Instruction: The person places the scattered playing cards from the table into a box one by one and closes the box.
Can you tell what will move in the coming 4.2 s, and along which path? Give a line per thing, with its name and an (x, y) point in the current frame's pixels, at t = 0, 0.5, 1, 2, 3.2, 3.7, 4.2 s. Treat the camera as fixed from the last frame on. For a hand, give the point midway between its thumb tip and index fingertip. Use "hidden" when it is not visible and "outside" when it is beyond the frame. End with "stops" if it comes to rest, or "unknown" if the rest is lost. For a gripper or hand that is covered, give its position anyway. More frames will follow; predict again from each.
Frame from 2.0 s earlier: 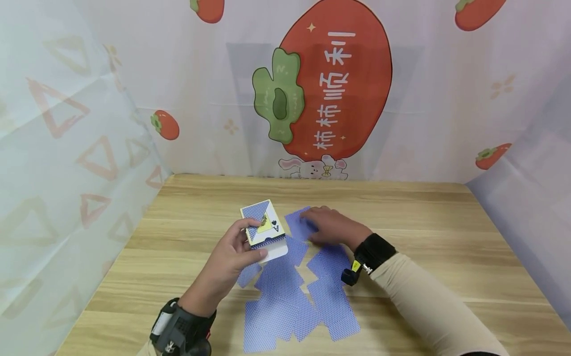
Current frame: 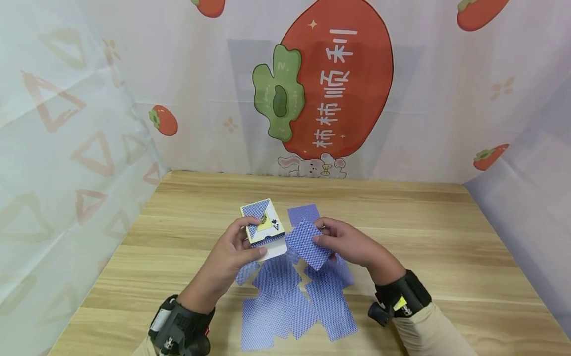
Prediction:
blue-backed playing card: (309, 245) (304, 254) (286, 265) (282, 262) hidden hidden hidden
right hand: (311, 239) (304, 249) (287, 263) (280, 261) (304, 230) (305, 220) (298, 215)

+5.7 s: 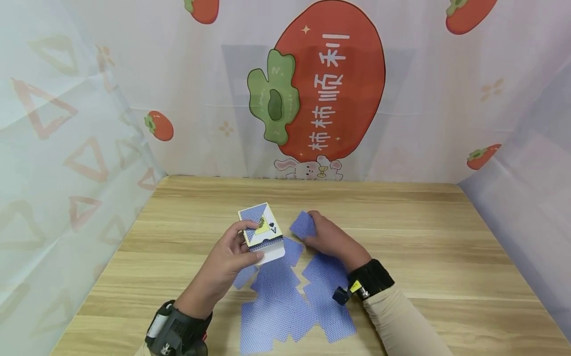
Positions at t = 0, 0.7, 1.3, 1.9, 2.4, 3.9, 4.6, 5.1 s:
blue-backed playing card: (303, 225) (302, 237) (287, 262) (273, 260) (271, 257) hidden hidden hidden
blue-backed playing card: hidden hidden hidden hidden hidden (282, 278) (281, 276) (305, 248)
blue-backed playing card: (291, 251) (291, 251) (291, 251) (291, 251) (291, 251) (291, 251) (291, 251) (310, 228)
right hand: (302, 226) (304, 234) (290, 260) (283, 273) (279, 271) (296, 262) (257, 302) (294, 253)

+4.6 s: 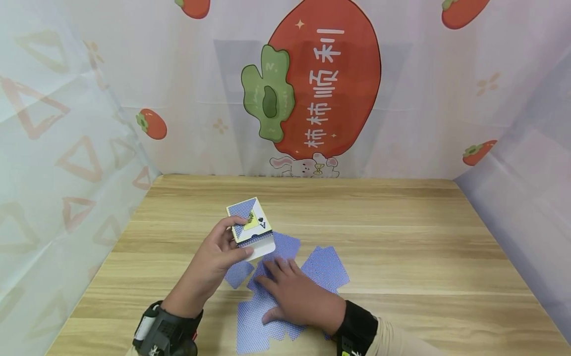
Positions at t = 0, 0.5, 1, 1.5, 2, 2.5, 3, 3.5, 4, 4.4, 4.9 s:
blue-backed playing card: (277, 275) (301, 247) (302, 240) (294, 242) (302, 252) (318, 232) (325, 213) (297, 222) (264, 261) (260, 250) (256, 240)
blue-backed playing card: (285, 246) (306, 227) (310, 224) (301, 233) (292, 244) (298, 247) stops
right hand: (253, 301) (290, 252) (308, 229) (286, 244) (289, 249) (310, 227) (320, 207) (302, 231) (274, 264) (267, 255) (270, 246)

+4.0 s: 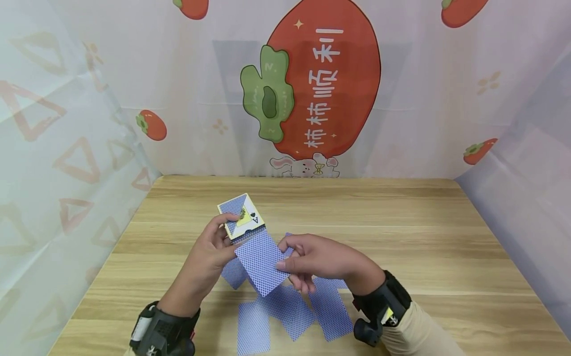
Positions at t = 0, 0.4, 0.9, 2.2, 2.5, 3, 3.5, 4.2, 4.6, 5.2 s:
blue and white card box: (242, 217) (244, 217) (247, 220) (232, 214) (231, 213) (230, 213) (231, 214) (233, 214) stops
blue-backed playing card: (264, 262) (260, 251) (256, 241) hidden hidden hidden hidden hidden hidden hidden
blue-backed playing card: (236, 273) (236, 273) (236, 273) (236, 273) (236, 273) (204, 301) (222, 330) (256, 310) (270, 267) (291, 232)
right hand: (274, 265) (267, 256) (270, 247) (264, 250) (243, 262) (204, 298) (225, 318) (260, 308) (273, 269) (296, 237)

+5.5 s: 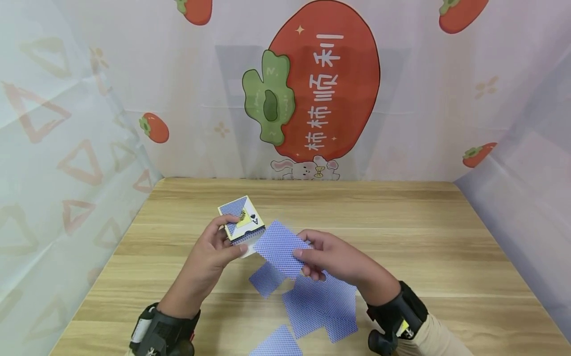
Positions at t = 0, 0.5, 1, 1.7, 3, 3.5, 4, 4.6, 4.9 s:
blue-backed playing card: (284, 250) (267, 259) (264, 252) (260, 250) hidden hidden hidden hidden hidden
blue-backed playing card: (277, 346) (277, 346) (277, 346) (277, 346) (277, 346) (271, 347) (271, 314) (281, 269) (278, 273)
blue-backed playing card: (299, 248) (299, 248) (299, 248) (299, 248) (299, 248) (299, 248) (301, 245) (310, 227) (311, 227)
blue-backed playing card: (269, 277) (269, 277) (269, 277) (269, 277) (269, 277) (269, 277) (272, 261) (287, 229) (284, 232)
blue-backed playing card: (304, 313) (304, 313) (304, 313) (304, 313) (304, 313) hidden hidden (318, 301) (317, 319)
blue-backed playing card: (339, 316) (339, 316) (339, 316) (339, 316) (339, 316) hidden hidden (351, 314) (352, 316)
right hand: (291, 254) (276, 264) (276, 255) (269, 268) (323, 284) outside (263, 320) (285, 263) (271, 272)

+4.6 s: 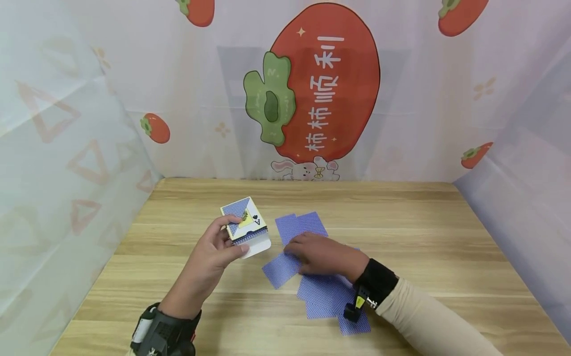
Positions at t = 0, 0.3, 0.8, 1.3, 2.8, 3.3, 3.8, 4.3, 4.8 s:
blue-backed playing card: (282, 269) (279, 273) (279, 277) (280, 276) (268, 269) (259, 253) hidden hidden hidden
blue-backed playing card: (321, 299) (322, 314) stops
right hand: (285, 263) (272, 272) (275, 279) (276, 277) (268, 264) (266, 259) (274, 240) (311, 226) (353, 279)

